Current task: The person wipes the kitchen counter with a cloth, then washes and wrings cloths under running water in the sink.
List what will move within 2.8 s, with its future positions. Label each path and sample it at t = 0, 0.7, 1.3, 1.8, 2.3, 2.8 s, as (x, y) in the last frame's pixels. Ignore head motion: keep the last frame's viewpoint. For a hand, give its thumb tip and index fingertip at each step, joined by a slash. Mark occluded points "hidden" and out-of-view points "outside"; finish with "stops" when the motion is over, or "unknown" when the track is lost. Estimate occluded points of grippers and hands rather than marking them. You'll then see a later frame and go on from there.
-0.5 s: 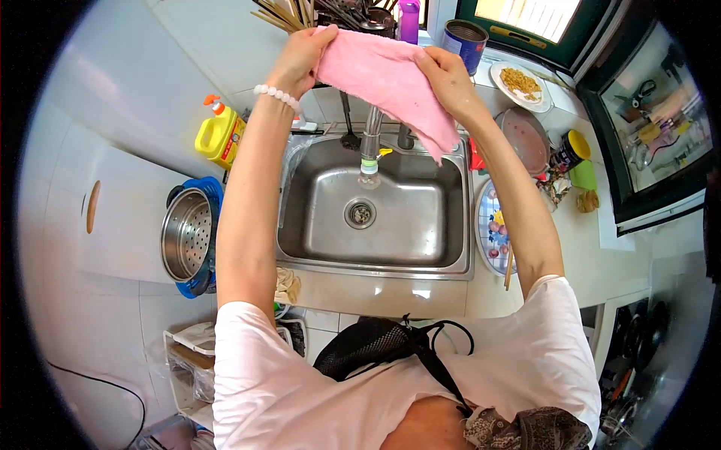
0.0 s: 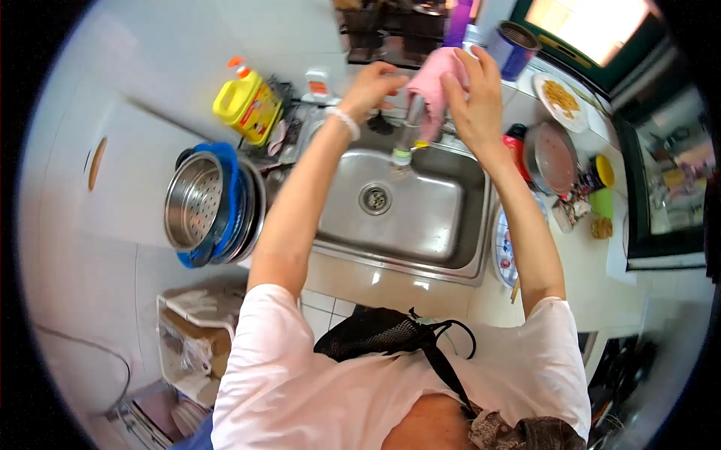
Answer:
left hand: (406, 79)/(397, 72) (305, 258)/(308, 254) (280, 274)/(269, 264) (294, 273)/(281, 262) (316, 269)/(312, 256) (342, 285)/(340, 275)
right hand: (450, 78)/(461, 55) (455, 154)/(455, 138) (438, 250)/(435, 247) (441, 265)/(439, 262) (443, 288)/(442, 286) (470, 325)/(468, 323)

